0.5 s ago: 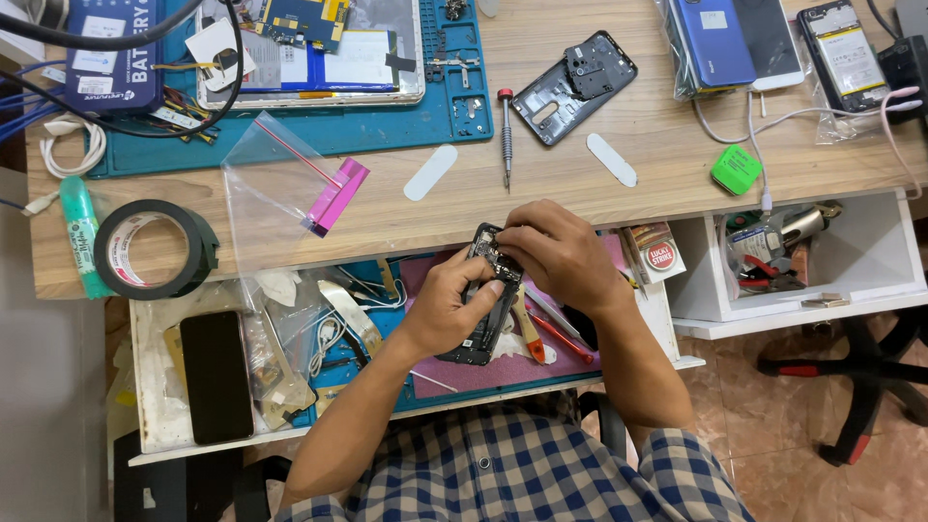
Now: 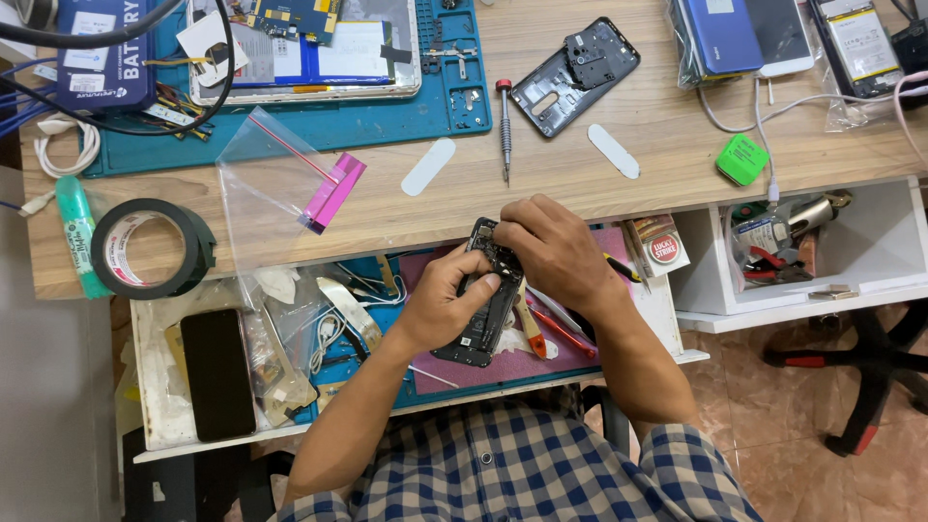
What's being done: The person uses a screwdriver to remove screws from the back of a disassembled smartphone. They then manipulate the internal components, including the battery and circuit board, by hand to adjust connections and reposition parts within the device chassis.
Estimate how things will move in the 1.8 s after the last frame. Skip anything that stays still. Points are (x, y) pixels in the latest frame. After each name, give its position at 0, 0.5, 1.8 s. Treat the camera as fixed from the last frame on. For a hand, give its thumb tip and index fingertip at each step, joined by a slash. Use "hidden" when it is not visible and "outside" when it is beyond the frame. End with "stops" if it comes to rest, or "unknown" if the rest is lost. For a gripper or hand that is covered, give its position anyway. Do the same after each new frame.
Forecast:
right hand: (510, 233)/(495, 242) (503, 239)/(497, 239) (522, 240)/(515, 235)

